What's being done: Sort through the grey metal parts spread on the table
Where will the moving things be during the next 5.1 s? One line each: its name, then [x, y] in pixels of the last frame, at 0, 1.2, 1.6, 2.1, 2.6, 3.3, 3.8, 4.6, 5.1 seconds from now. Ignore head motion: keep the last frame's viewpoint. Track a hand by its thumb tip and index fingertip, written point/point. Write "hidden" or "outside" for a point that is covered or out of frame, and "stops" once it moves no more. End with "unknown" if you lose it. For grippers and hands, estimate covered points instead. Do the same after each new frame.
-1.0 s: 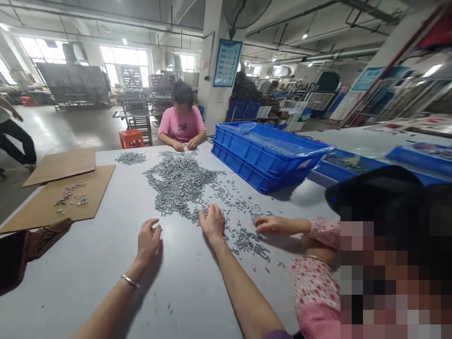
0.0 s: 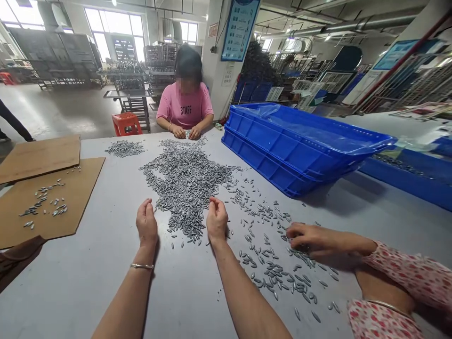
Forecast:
handful of grey metal parts: hidden [183, 221] [188, 218] [216, 213] [213, 212] [196, 220] [171, 241] [170, 241] [167, 247]
left hand: [149, 205]/[151, 200] [148, 205]/[152, 206] [148, 206]/[152, 206] [147, 205]/[149, 205] [147, 204]/[149, 204] [175, 217]/[180, 213] [153, 234]/[161, 225] [155, 232]/[163, 222] [162, 233]/[167, 225]
right hand: [213, 202]/[211, 199] [178, 226]/[177, 215] [185, 216]/[184, 218] [216, 203]/[217, 201] [216, 202]/[212, 194] [199, 206]/[196, 202] [191, 219]/[176, 216] [187, 219]/[171, 213] [192, 225]/[181, 209]

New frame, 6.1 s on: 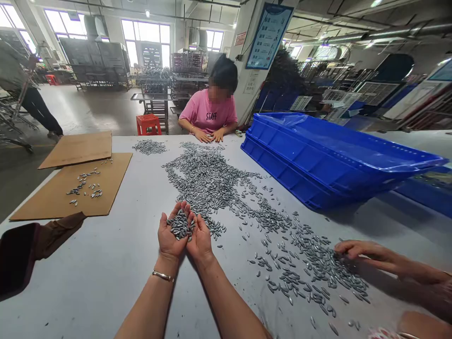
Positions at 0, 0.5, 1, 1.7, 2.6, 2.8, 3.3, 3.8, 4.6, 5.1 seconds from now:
handful of grey metal parts: [181, 224] [180, 223] [183, 223] [190, 227] [194, 223] [194, 223] [194, 223] [191, 229] [182, 228] [176, 225]
left hand: [167, 212]/[178, 203] [173, 212]/[175, 201] [170, 211]/[176, 201] [178, 216]/[181, 201] [173, 220]/[183, 211] [173, 220]/[182, 211] [173, 220]/[182, 212] [177, 220]/[185, 213] [175, 219]/[179, 209] [165, 213]/[173, 204]
right hand: [197, 215]/[191, 210] [195, 214]/[189, 208] [195, 214]/[187, 208] [192, 214]/[186, 209] [210, 209]/[199, 203] [212, 209]/[199, 202] [214, 210]/[200, 202] [210, 212]/[193, 204] [217, 212]/[207, 207] [197, 215]/[188, 213]

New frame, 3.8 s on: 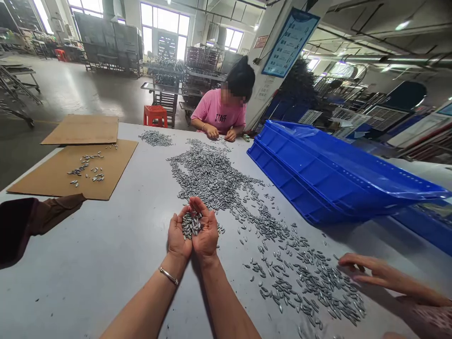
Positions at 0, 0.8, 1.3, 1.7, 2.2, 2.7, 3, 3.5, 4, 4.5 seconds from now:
handful of grey metal parts: [191, 224] [182, 222] [176, 218] [177, 217] [178, 219] [178, 219] [178, 219] [181, 221] [190, 222] [193, 221]
left hand: [177, 214]/[187, 208] [176, 212]/[180, 203] [167, 206]/[176, 197] [169, 205]/[177, 197] [162, 203]/[177, 197] [159, 203]/[175, 197] [158, 202]/[174, 196] [165, 205]/[182, 199] [182, 210]/[196, 202] [177, 211]/[182, 199]
right hand: [214, 210]/[198, 200] [219, 211]/[210, 205] [199, 212]/[189, 208] [198, 212]/[191, 208] [196, 212]/[187, 207] [195, 212]/[188, 206] [196, 211]/[187, 206] [194, 211]/[183, 205] [191, 211]/[188, 206] [195, 210]/[190, 204]

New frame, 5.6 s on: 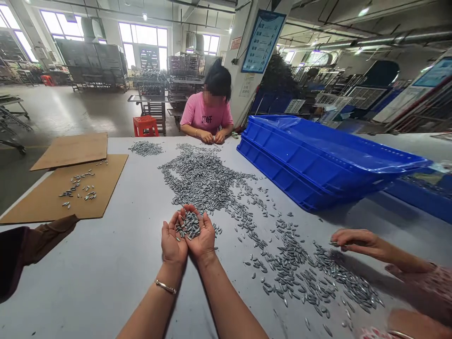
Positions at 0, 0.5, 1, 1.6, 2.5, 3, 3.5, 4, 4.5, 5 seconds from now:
handful of grey metal parts: [189, 226] [188, 226] [188, 227] [185, 229] [176, 230] [173, 229] [175, 228] [177, 228] [183, 231] [188, 231]
left hand: [167, 222]/[177, 214] [167, 223]/[176, 216] [168, 222]/[178, 215] [169, 222]/[178, 214] [168, 220]/[172, 212] [164, 215]/[170, 218] [162, 212]/[177, 209] [159, 213]/[175, 206] [170, 215]/[185, 223] [181, 222]/[185, 206]
right hand: [202, 212]/[193, 207] [204, 212]/[192, 207] [205, 212]/[193, 208] [202, 214]/[189, 208] [208, 214]/[196, 211] [194, 218]/[185, 216] [192, 219]/[187, 216] [190, 218]/[182, 212] [188, 217]/[183, 213] [187, 217]/[185, 215]

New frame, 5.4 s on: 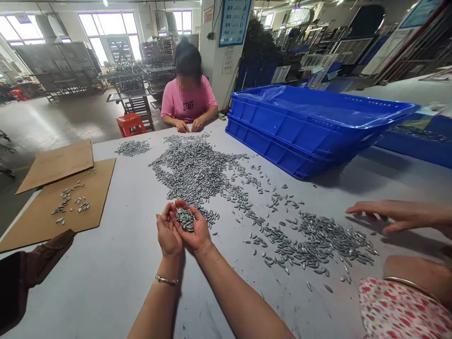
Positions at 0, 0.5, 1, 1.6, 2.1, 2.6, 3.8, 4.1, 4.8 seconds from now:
handful of grey metal parts: [185, 218] [186, 218] [183, 220] [183, 221] [184, 222] [181, 225] [170, 225] stops
left hand: [157, 215]/[169, 206] [161, 218]/[171, 208] [162, 219]/[172, 209] [162, 219]/[171, 209] [165, 219]/[173, 211] [166, 219]/[175, 210] [163, 216]/[166, 207] [160, 216]/[164, 209] [157, 212]/[164, 202]

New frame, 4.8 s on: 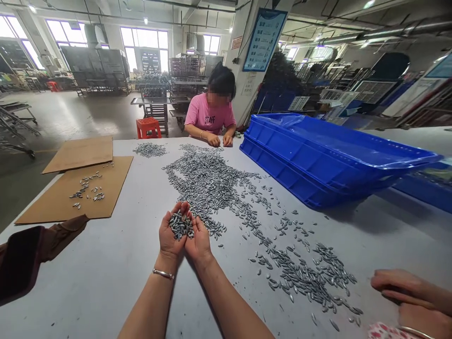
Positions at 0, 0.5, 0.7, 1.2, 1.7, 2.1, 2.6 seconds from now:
right hand: [196, 217]/[191, 213] [195, 216]/[189, 211] [194, 215]/[187, 211] [194, 215]/[186, 211] [193, 216]/[186, 211] [192, 216]/[185, 212] [206, 211]/[193, 205]

